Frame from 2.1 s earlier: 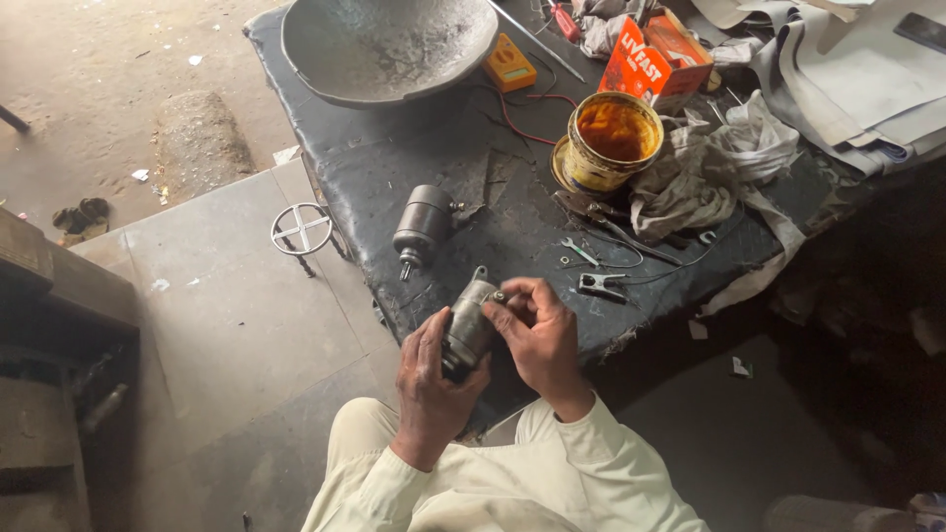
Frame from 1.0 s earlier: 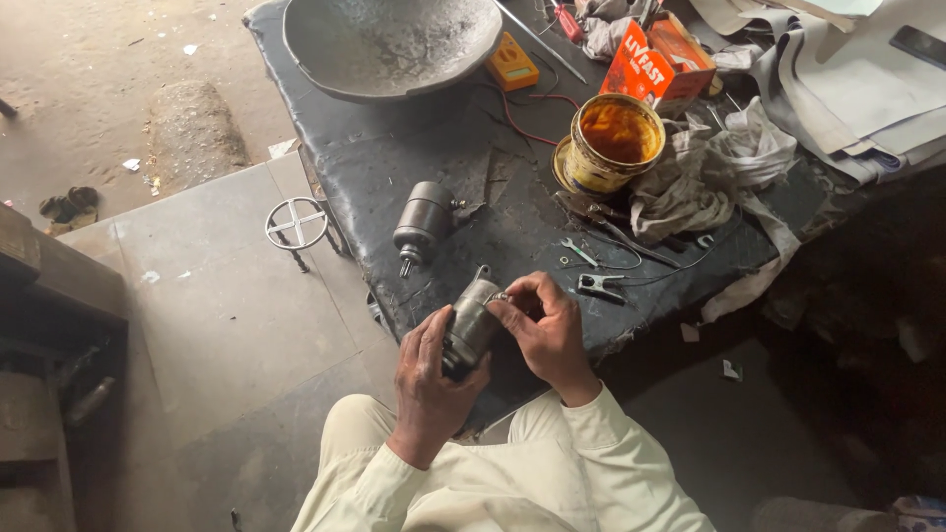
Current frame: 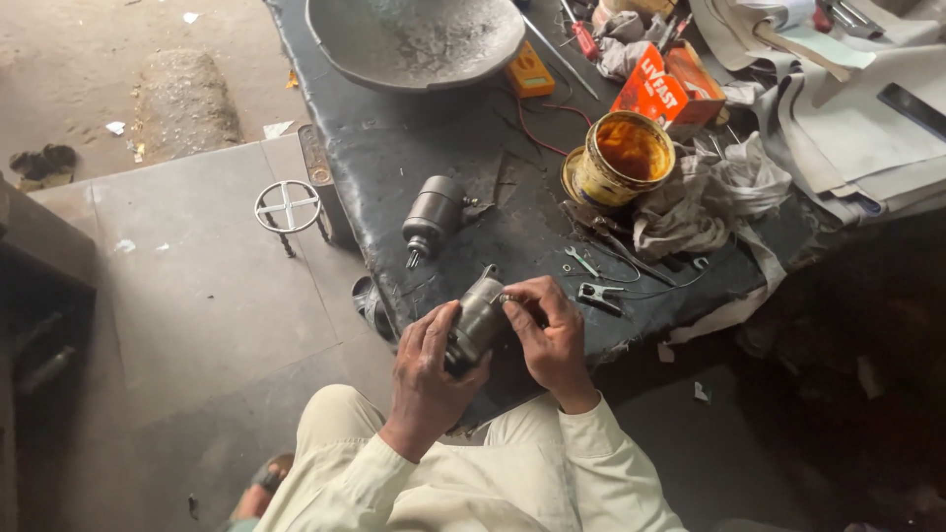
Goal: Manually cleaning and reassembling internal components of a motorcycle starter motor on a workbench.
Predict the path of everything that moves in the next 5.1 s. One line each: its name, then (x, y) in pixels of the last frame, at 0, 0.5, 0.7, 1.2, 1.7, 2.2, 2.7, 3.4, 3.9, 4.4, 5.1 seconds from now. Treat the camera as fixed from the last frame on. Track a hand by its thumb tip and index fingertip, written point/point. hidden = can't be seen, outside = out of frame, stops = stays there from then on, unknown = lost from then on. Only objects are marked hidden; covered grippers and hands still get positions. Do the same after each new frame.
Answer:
dark grey starter motor: (433, 214) (433, 214) (433, 214) (433, 214) (433, 216) (434, 214) (436, 214) (434, 224) (440, 232) (434, 233) (427, 230)
left hand: (481, 357)/(450, 302) (482, 359)/(453, 305) (482, 363)/(454, 305) (486, 371)/(457, 305) (445, 235)/(401, 201) (447, 235)/(407, 200) (454, 246)/(407, 200) (448, 250)/(411, 207) (447, 261)/(415, 214) (447, 262)/(404, 218) (439, 253)/(399, 221)
right hand: (501, 309)/(512, 288) (505, 309)/(515, 289) (509, 310)/(517, 293) (528, 293)/(527, 286) (469, 201)/(472, 212) (470, 199)/(472, 201) (470, 207)/(470, 201) (526, 238)/(529, 231) (560, 265)/(571, 264) (516, 236)/(515, 231) (466, 212)/(469, 208)

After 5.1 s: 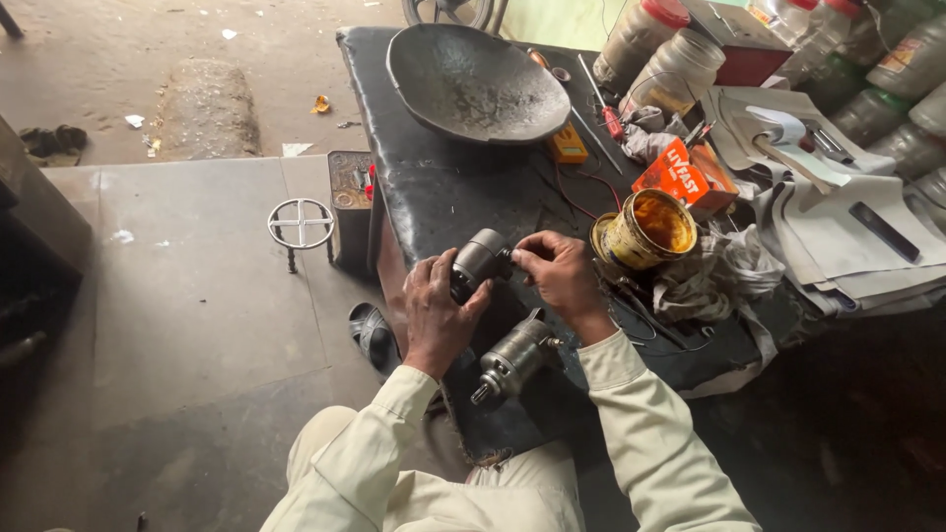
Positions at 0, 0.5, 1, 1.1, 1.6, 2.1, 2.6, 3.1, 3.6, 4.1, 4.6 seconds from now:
silver starter motor with mounting lugs: (516, 356) (508, 364) (587, 306) (588, 303) (582, 294) (590, 294) stops
dark grey starter motor: (477, 262) (475, 261) (475, 262) (477, 263) (482, 272) (490, 284) stops
small metal washer: hidden hidden (530, 324) (530, 324) (530, 324) (528, 314) (525, 304) (523, 293) (527, 314) (530, 335) (533, 336)
left hand: (486, 284)/(452, 250) (487, 287)/(452, 250) (487, 286)/(450, 250) (488, 287)/(452, 251) (487, 298)/(458, 254) (489, 312)/(468, 264) (488, 311)/(468, 264) (488, 313)/(466, 264) (498, 321)/(470, 278) (528, 342)/(534, 333) (519, 339)/(520, 319)
right hand: (515, 251)/(516, 248) (541, 390)/(510, 329) (581, 323)/(608, 292) (585, 317)/(609, 292) (577, 306)/(590, 283) (536, 323)/(539, 308) (537, 310)/(537, 309) (528, 300)/(529, 290) (549, 323)/(551, 310) (545, 336)/(537, 328) (715, 299)/(714, 289)

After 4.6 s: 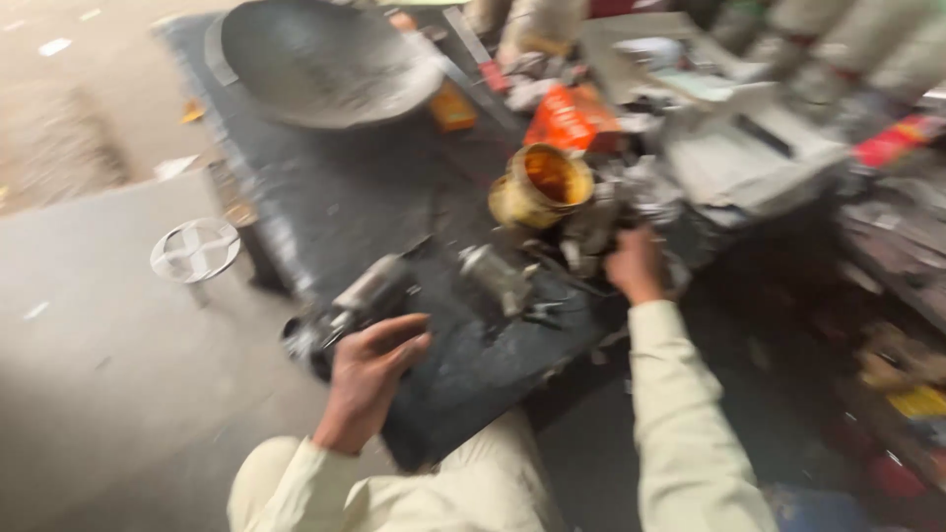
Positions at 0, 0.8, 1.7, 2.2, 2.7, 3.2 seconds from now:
dirty beige rag: (599, 229) (526, 367) (526, 379) (469, 413) (474, 426) (449, 395)
left hand: (420, 341)/(419, 317) (421, 342)/(432, 332) (427, 361)/(428, 349) (422, 362)/(421, 344) (423, 370)/(421, 346) (411, 335)/(418, 336)
right hand: (618, 244)/(616, 235) (436, 359)/(437, 335) (441, 361)/(444, 352) (443, 356)/(438, 353) (440, 358)/(436, 347) (423, 343)/(419, 327)

